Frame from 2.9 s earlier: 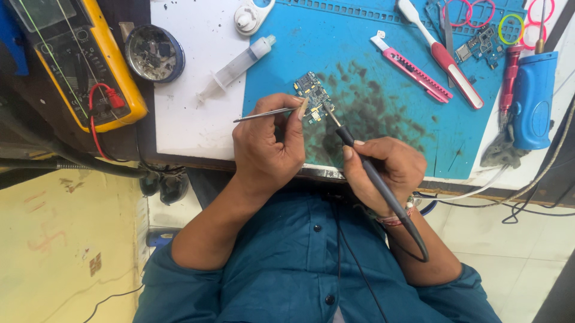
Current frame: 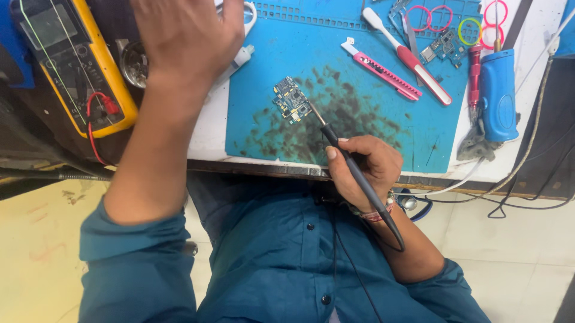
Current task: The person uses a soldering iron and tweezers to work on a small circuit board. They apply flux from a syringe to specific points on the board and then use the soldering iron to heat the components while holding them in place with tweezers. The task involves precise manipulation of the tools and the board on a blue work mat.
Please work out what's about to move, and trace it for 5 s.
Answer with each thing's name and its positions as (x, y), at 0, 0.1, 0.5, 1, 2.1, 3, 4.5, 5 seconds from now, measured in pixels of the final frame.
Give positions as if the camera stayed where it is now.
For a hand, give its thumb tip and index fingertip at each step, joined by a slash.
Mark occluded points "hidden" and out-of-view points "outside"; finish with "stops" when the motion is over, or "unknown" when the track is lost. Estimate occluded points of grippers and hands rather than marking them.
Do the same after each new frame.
metal tweezers: hidden hidden (223, 11) hidden (203, 101) (245, 130) (247, 130) (232, 126)

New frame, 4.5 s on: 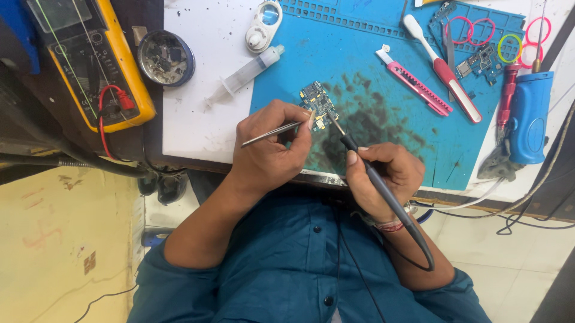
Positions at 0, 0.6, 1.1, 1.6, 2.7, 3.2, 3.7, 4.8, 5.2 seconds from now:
metal tweezers: (277, 132) (264, 127) (251, 123) (267, 145) (280, 145) (278, 64) hidden hidden (262, 144)

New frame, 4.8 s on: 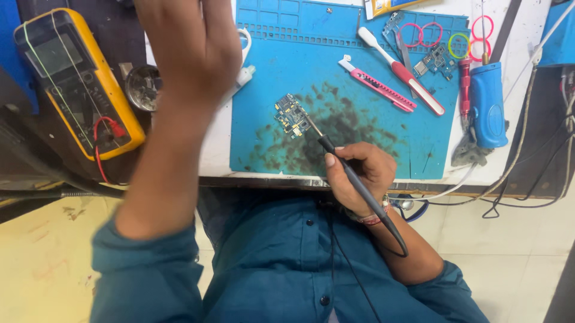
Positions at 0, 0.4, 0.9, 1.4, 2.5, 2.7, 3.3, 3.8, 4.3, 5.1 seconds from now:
metal tweezers: hidden (239, 157) (241, 142) (254, 148) (252, 148) (250, 146) (251, 145) (254, 145) stops
left hand: outside/(216, 8) (262, 137)/(256, 118) (279, 132)/(278, 119) (286, 135)/(284, 122) (285, 133)/(280, 124) stops

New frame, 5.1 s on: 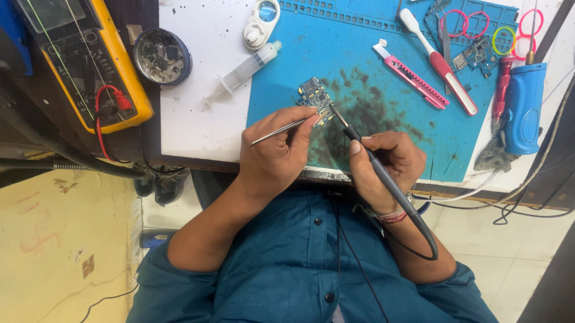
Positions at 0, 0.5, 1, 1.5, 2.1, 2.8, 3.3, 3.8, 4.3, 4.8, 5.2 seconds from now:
soldering iron with dark grey handle: (374, 162) (373, 163) (372, 162) (372, 163) (383, 159) (370, 145) (365, 163) stops
metal tweezers: (282, 130) (281, 131) (281, 130) (281, 130) (274, 127) (239, 106) (251, 105) stops
small circuit board: (315, 100) (315, 100) (315, 100) (315, 100) (318, 102) (304, 104) stops
left hand: (316, 118)/(311, 111) (315, 119)/(310, 112) (315, 117)/(310, 110) (316, 117)/(311, 111) (311, 119)/(307, 108) (285, 99)/(281, 94) (289, 98)/(285, 95) stops
right hand: (357, 141)/(370, 143) (356, 142)/(369, 142) (356, 142)/(369, 142) (354, 143)/(368, 144) (358, 135)/(365, 121) (354, 137)/(366, 111) (343, 146)/(351, 139) stops

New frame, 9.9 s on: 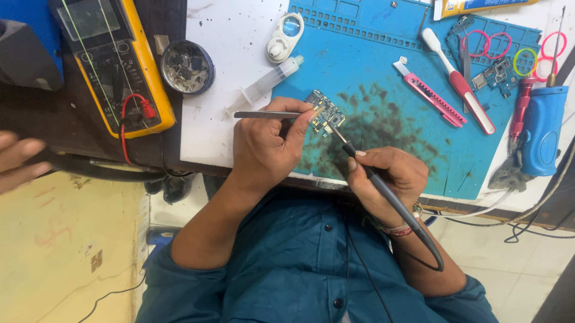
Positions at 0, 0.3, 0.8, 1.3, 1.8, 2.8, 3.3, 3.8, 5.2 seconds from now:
soldering iron with dark grey handle: (373, 178) (374, 177) (374, 176) (373, 177) (374, 176) (375, 175) (375, 176) (371, 154) (368, 171)
right hand: (355, 160)/(360, 155) (356, 159)/(361, 154) (355, 157)/(362, 152) (355, 158)/(361, 155) (355, 158)/(362, 154) (358, 155)/(364, 152) (356, 157)/(362, 154) (334, 145)/(358, 118) (345, 147)/(354, 144)

